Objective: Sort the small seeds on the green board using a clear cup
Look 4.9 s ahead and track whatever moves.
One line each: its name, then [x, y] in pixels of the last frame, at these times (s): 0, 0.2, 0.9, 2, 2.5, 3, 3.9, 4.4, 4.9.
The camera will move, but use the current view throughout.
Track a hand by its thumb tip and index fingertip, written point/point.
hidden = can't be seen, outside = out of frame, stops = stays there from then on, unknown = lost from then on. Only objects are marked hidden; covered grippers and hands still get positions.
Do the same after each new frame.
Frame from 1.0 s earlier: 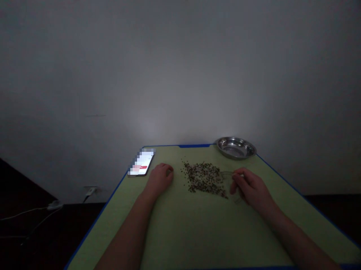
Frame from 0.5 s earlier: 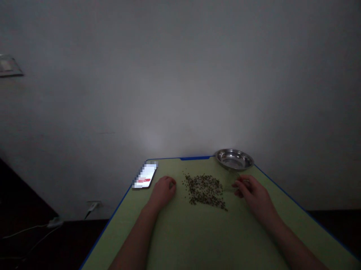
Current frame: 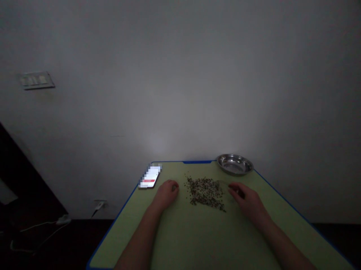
clear plastic protractor: [227, 191] [226, 190] [226, 190] [194, 168] [185, 170] [179, 177] [180, 188] [180, 199] [187, 210]
left hand: [176, 189]/[178, 188] [175, 188]/[177, 187] [176, 187]/[178, 187] [172, 183]/[175, 182] stops
right hand: [230, 189]/[228, 187] [231, 187]/[230, 187] [230, 187]/[229, 188] [194, 164]/[195, 162] [185, 167]/[185, 165] [179, 174]/[178, 175] [180, 185]/[179, 185] [180, 194]/[177, 195] [185, 206]/[181, 206]

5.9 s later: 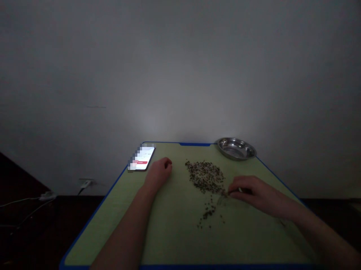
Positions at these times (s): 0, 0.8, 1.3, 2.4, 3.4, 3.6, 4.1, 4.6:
clear plastic protractor: [225, 199] [221, 207] [220, 196] [229, 191] [236, 202] [237, 205] [236, 203] [231, 205]
right hand: [229, 193]/[229, 198] [222, 204]/[220, 208] [218, 190]/[217, 192] [227, 185]/[227, 190] [231, 194]/[234, 197] [233, 197]/[237, 200] [231, 196]/[235, 199] [227, 197]/[230, 200]

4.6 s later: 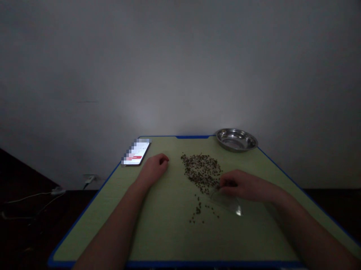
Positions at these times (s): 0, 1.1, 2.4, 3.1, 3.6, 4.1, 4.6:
clear plastic protractor: [227, 200] [222, 192] [219, 199] [216, 186] [215, 180] [198, 174] [214, 169]
pile of small seeds: [203, 171] [202, 171] [202, 170] [200, 168] [199, 169] [193, 167] [197, 165]
right hand: [222, 191]/[226, 194] [218, 183]/[219, 187] [216, 189]/[218, 194] [210, 179]/[211, 182] [213, 178]/[214, 181] [197, 169]/[197, 170] [212, 165]/[212, 168]

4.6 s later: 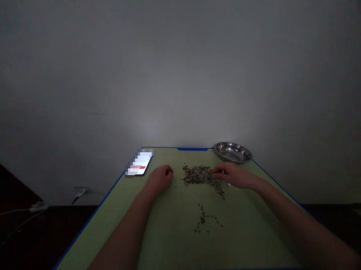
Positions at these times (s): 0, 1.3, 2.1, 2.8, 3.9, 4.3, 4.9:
clear plastic protractor: [217, 179] [197, 181] [216, 158] [234, 175] [233, 177] [229, 173] [229, 173]
right hand: [214, 175]/[214, 179] [196, 177]/[196, 181] [219, 156]/[218, 158] [238, 175]/[236, 176] [240, 176]/[237, 177] [234, 172]/[232, 173] [235, 171]/[231, 173]

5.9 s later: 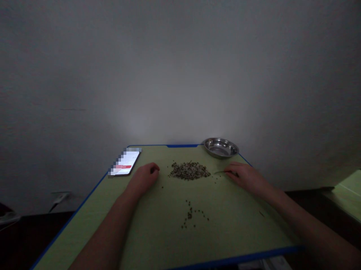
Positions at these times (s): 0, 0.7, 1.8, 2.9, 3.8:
clear plastic protractor: [222, 174] [219, 179] [223, 194] [197, 193] [209, 198]
right hand: [226, 173]/[223, 175] [223, 176]/[220, 179] [224, 188]/[223, 190] [198, 188]/[194, 186] [208, 190]/[204, 189]

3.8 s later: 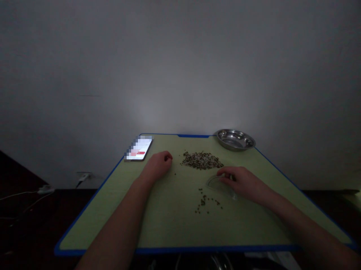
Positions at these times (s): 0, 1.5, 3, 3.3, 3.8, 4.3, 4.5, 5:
clear plastic protractor: [221, 186] [207, 213] [214, 231] [213, 230] [213, 230] [209, 231] [210, 231] [210, 226]
right hand: [221, 179]/[216, 177] [205, 203]/[201, 201] [212, 219]/[207, 221] [211, 218]/[206, 219] [210, 215]/[206, 217] [208, 219]/[202, 220] [209, 218]/[204, 221] [209, 216]/[205, 219]

